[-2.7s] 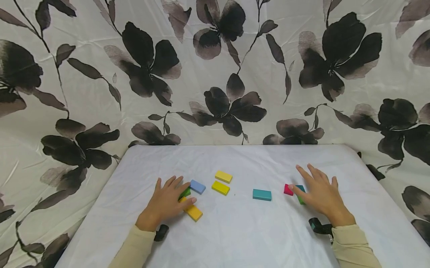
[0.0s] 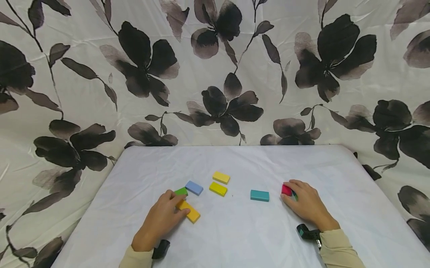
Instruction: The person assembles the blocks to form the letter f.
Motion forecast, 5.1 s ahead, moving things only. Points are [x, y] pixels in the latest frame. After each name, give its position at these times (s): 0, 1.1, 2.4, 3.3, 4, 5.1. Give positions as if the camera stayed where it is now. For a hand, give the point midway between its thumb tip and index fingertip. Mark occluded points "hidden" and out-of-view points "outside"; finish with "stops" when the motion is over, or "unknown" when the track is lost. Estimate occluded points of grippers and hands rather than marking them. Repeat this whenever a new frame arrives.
long orange-yellow block: [189, 211] [190, 211] [193, 207] [197, 207] [205, 207] [223, 208]
left hand: [183, 203] [189, 211] [192, 206] [196, 205] [203, 204] [221, 208]

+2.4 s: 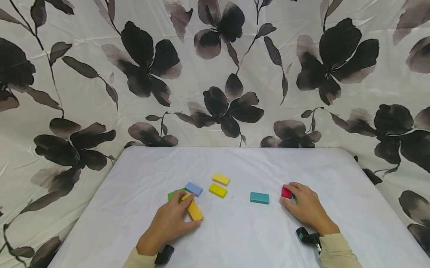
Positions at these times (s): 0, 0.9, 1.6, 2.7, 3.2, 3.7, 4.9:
long orange-yellow block: [193, 208] [197, 208] [205, 208] [223, 209] [232, 209] [231, 211] [236, 214]
left hand: [192, 207] [196, 206] [203, 205] [221, 209] [229, 210] stops
right hand: [274, 191] [276, 191] [277, 187] [258, 188] [239, 198] [234, 199] [233, 202]

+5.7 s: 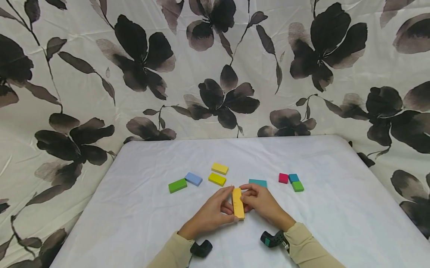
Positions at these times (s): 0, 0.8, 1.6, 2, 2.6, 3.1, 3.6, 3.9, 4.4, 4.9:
long orange-yellow block: [239, 203] [239, 206] [240, 208] [240, 208] [241, 209] stops
left hand: [230, 201] [231, 203] [232, 206] [233, 207] [234, 209] stops

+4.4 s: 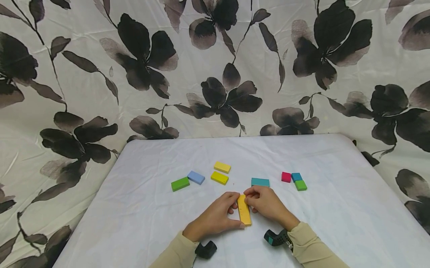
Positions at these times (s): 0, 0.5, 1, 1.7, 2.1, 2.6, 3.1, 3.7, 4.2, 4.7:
right hand: [238, 197] [238, 197] [238, 196] [240, 193] [242, 190] [249, 183] [257, 178] [262, 176] [261, 178] [257, 180]

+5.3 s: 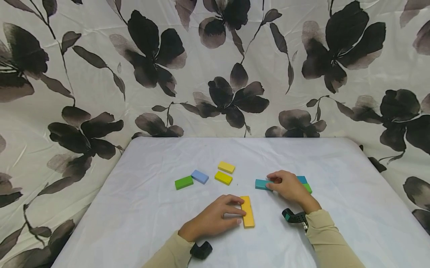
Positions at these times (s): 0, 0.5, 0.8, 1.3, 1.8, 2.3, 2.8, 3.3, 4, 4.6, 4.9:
teal rectangular block: [264, 185] [264, 185] [265, 184] [265, 185] [266, 186] [265, 183] [265, 179] [264, 180] [260, 181] [255, 180] [253, 178]
right hand: [260, 180] [260, 183] [260, 183] [260, 184] [259, 183] [259, 180] [260, 176] [257, 175] [253, 176] [249, 174] [246, 172]

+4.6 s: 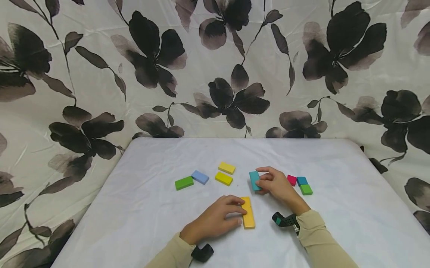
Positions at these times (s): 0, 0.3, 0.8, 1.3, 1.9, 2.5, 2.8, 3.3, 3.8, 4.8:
teal rectangular block: [255, 181] [253, 179] [249, 179] [248, 181] [246, 183] [245, 184] [245, 186] stops
right hand: [249, 175] [246, 173] [243, 174] [241, 175] [240, 176] [239, 178] stops

